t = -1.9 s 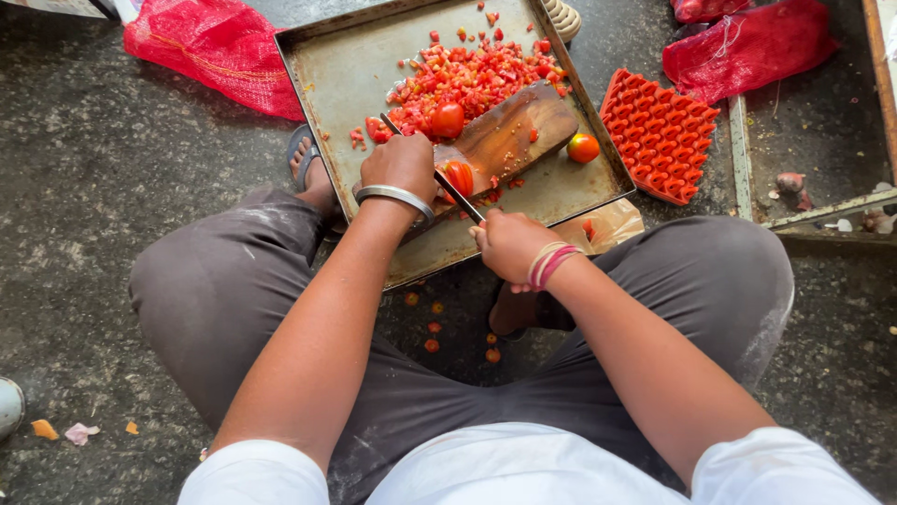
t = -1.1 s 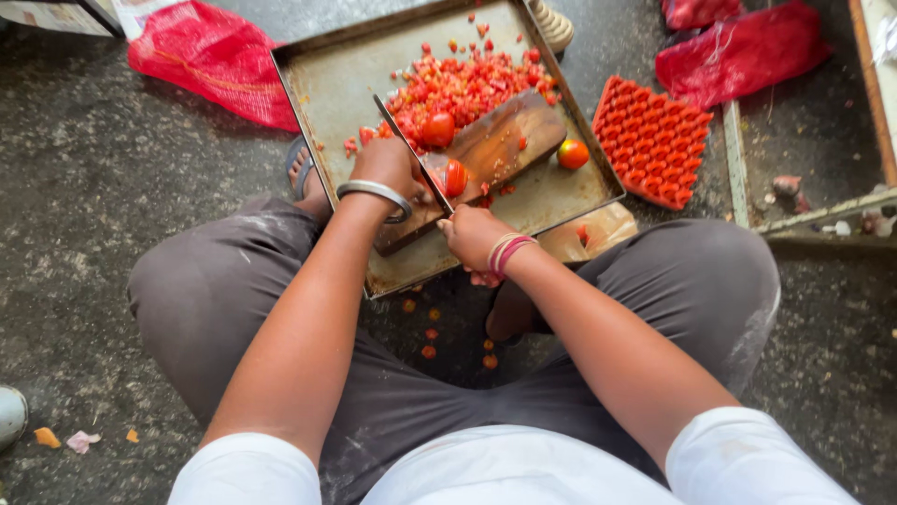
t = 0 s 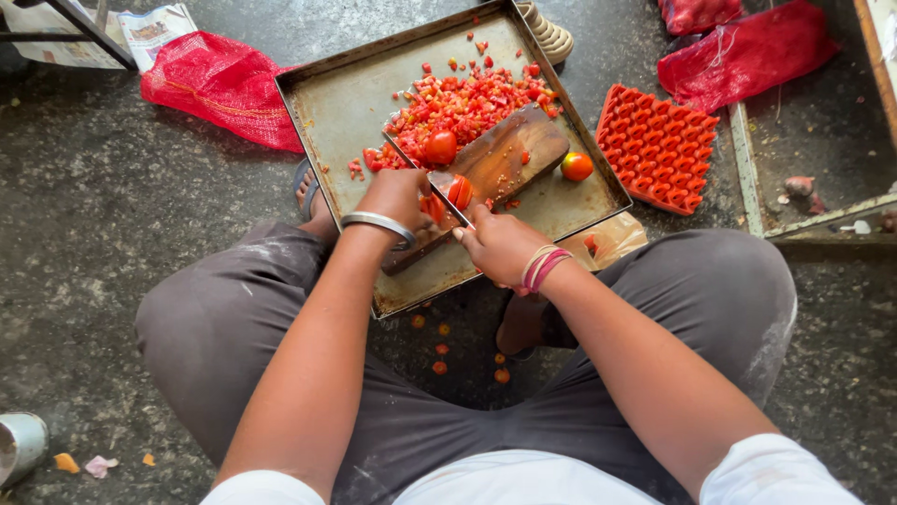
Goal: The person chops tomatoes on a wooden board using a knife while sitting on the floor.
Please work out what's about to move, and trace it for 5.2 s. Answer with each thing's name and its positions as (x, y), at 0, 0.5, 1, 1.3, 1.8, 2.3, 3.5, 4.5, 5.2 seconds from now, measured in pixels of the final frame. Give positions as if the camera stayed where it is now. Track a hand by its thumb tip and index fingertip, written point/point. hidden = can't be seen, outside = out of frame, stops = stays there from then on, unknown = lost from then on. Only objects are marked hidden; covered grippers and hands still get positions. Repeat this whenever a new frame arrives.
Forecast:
long kitchen knife: (448, 205) (447, 200) (436, 194) (438, 194) (434, 192) (470, 150) (445, 209) (430, 195) (439, 212)
left hand: (427, 219)/(426, 191) (426, 207)/(431, 190) (428, 210)/(432, 197) (427, 204)/(430, 196) (427, 211)/(429, 198) (441, 206)/(425, 181) (419, 202)/(427, 200) stops
right hand: (459, 229)/(472, 226) (455, 236)/(455, 202) (443, 238)/(448, 183) (445, 249)/(452, 187) (452, 262)/(457, 197) (478, 221)/(490, 151) (466, 269)/(460, 202) (445, 252)/(449, 190) (459, 275)/(456, 208)

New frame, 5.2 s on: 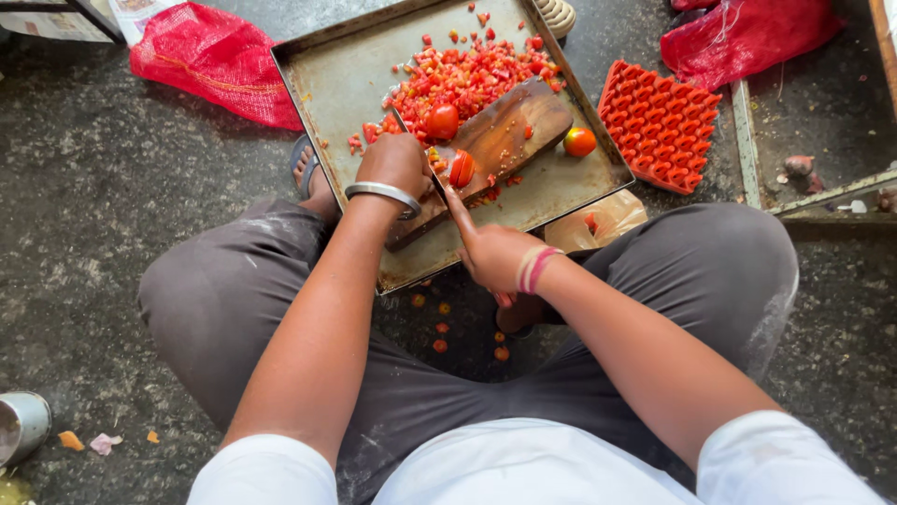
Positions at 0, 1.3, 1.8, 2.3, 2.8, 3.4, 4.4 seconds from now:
long kitchen knife: (440, 188) (435, 173) (430, 175) (431, 182) (434, 164) (435, 185) (496, 133)
sliced red tomato: (455, 168) (463, 165) (459, 169) (467, 165) (467, 165) (467, 165) (473, 157)
left hand: (419, 173)/(423, 170) (416, 172)/(413, 162) (413, 180)/(417, 173) (412, 174)/(408, 167) (401, 174)/(409, 166) (420, 182)/(417, 175) (473, 169)/(460, 135)
right hand: (459, 252)/(457, 185) (447, 232)/(448, 165) (442, 230)/(440, 167) (446, 236)/(446, 171) (446, 220)/(445, 157) (448, 240)/(449, 172) (506, 196)/(521, 122)

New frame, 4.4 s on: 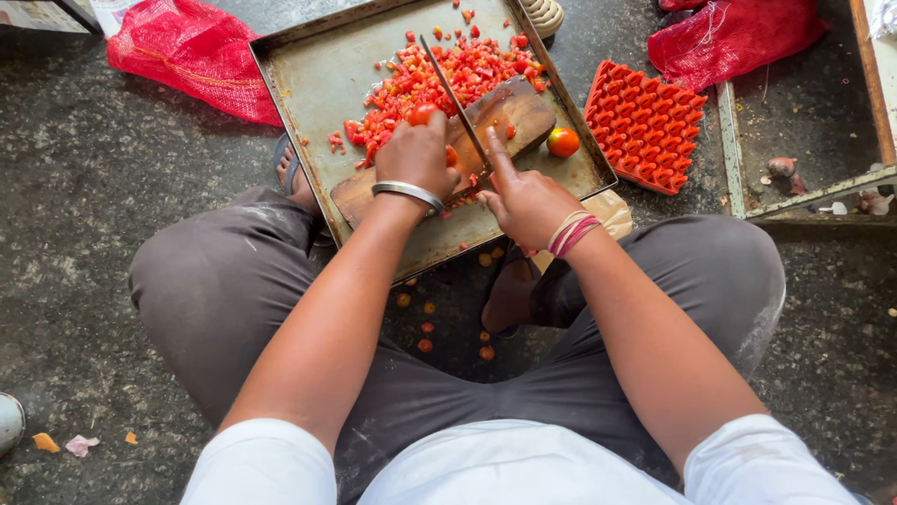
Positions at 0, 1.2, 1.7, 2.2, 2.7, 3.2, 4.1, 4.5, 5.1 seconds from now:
long kitchen knife: (471, 132) (434, 160) (450, 174) (457, 188) (430, 179) (432, 174) (424, 172) (443, 203) (421, 173)
sliced red tomato: (448, 156) (428, 176) (426, 175) (425, 175) (421, 174) stops
left hand: (450, 168)/(436, 134) (414, 178)/(418, 165) (405, 168)/(410, 163) (406, 167)/(410, 164) (409, 177)/(407, 166) (401, 164)/(401, 159) (400, 172)/(398, 163) (393, 166)/(395, 158) (395, 173)/(393, 162)
right hand: (482, 195)/(496, 121) (450, 201)/(449, 155) (479, 223)/(495, 228) (478, 220)/(494, 226) (439, 213)/(456, 203) (444, 210)/(461, 198) (438, 211)/(453, 203) (462, 238)/(478, 241) (436, 212)/(452, 205)

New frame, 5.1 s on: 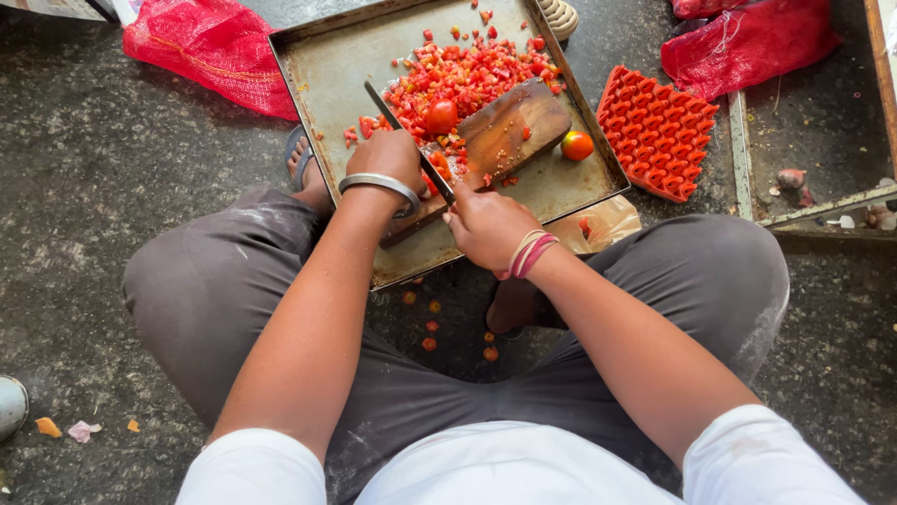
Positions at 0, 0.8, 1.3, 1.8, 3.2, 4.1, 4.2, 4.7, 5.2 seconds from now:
long kitchen knife: (433, 174) (433, 185) (463, 155) (462, 183) (439, 202) (434, 187) (435, 181) (430, 188) (454, 158)
sliced red tomato: (429, 175) (431, 175) (448, 181) (451, 180) (428, 181) (427, 178) (427, 179) (427, 174) (436, 175)
left hand: (407, 173)/(405, 163) (410, 181)/(410, 174) (434, 189)/(439, 184) (439, 197)/(438, 190) (406, 180)/(404, 176) (408, 173)/(404, 167) (408, 174)/(404, 166) (405, 181)/(407, 176) (426, 187)/(433, 164)
right hand: (448, 214)/(463, 207) (445, 219)/(461, 207) (481, 200)/(500, 192) (477, 217)/(494, 207) (458, 242)/(473, 242) (445, 221)/(464, 224) (451, 221)/(470, 224) (436, 217)/(455, 222) (465, 200)/(487, 199)

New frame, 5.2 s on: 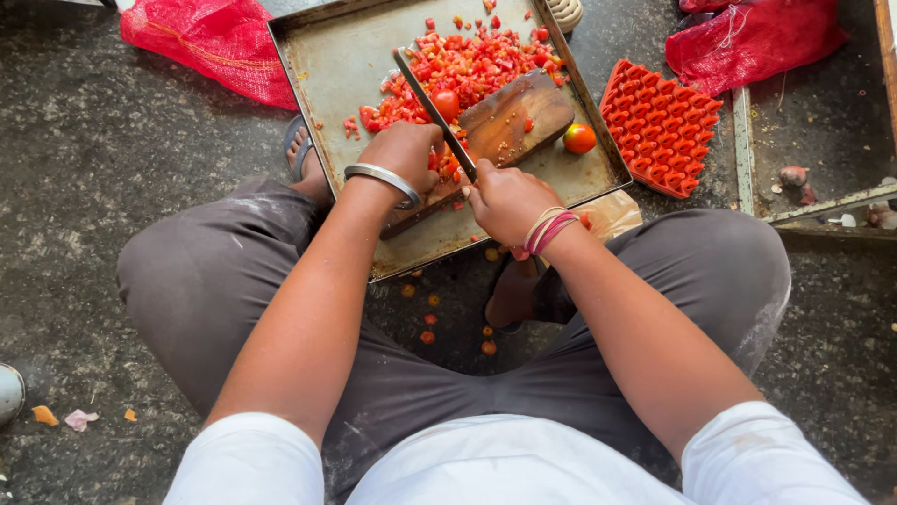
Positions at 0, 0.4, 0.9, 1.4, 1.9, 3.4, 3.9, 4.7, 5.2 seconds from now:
long kitchen knife: (454, 144) (449, 160) (443, 159) (447, 159) (441, 166) (441, 164) (438, 175) (462, 147) (442, 157)
left hand: (427, 175)/(433, 152) (416, 169)/(427, 149) (418, 167)/(428, 150) (421, 165)/(426, 146) (412, 163)/(422, 157) (410, 162)/(420, 152) (412, 161)/(417, 156) (441, 157)/(446, 146) (421, 148)/(430, 142)
right hand: (466, 187)/(488, 187) (460, 198)/(481, 192) (456, 200)/(474, 188) (455, 196)/(477, 198) (450, 203)/(471, 207) (450, 203)/(469, 204) (440, 202)/(455, 197) (472, 187)/(495, 189) (449, 193)/(452, 174)

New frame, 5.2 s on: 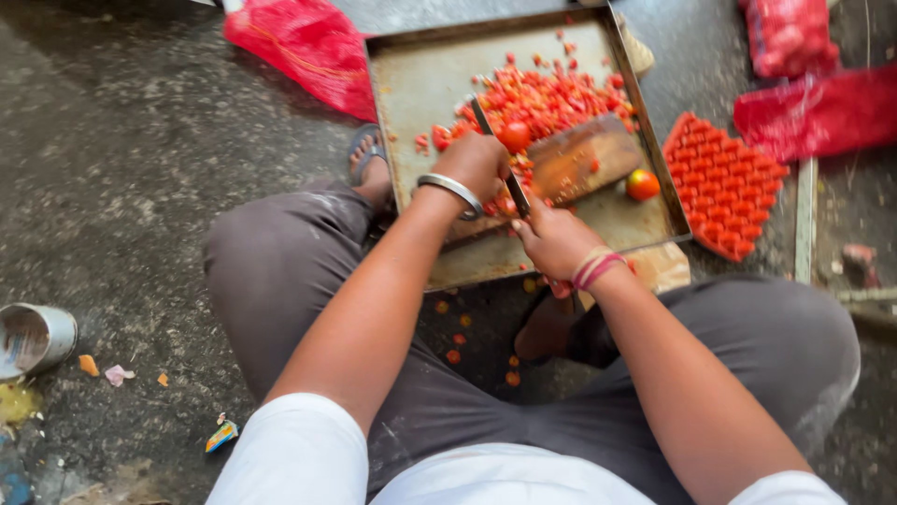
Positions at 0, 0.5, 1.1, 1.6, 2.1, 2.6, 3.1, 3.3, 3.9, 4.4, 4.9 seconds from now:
long kitchen knife: (516, 191) (520, 202) (513, 205) (515, 206) (527, 198) (526, 198) (517, 211) (518, 230) (522, 201) stops
sliced red tomato: (505, 191) (510, 199) (503, 202) (505, 207) (510, 210) (509, 211) (507, 213) (507, 212) (510, 202) (507, 214) (498, 210)
left hand: (494, 180)/(503, 176) (503, 185)/(500, 179) (494, 189)/(499, 187) (497, 193)/(503, 191) (503, 203)/(506, 192) (505, 202)/(506, 190) (506, 206)/(504, 194) (504, 202)/(504, 193) (500, 198)/(510, 193) (506, 199)/(507, 195) (487, 194)/(496, 186)
right hand: (517, 224)/(521, 208) (516, 232)/(533, 231) (516, 230)/(534, 222) (519, 237)/(534, 235) (528, 229)/(541, 233) (526, 229)/(544, 230) (514, 248)/(531, 246) (514, 265)/(531, 259) (524, 240)/(542, 217) (525, 244)/(544, 220) (524, 240)/(543, 230)

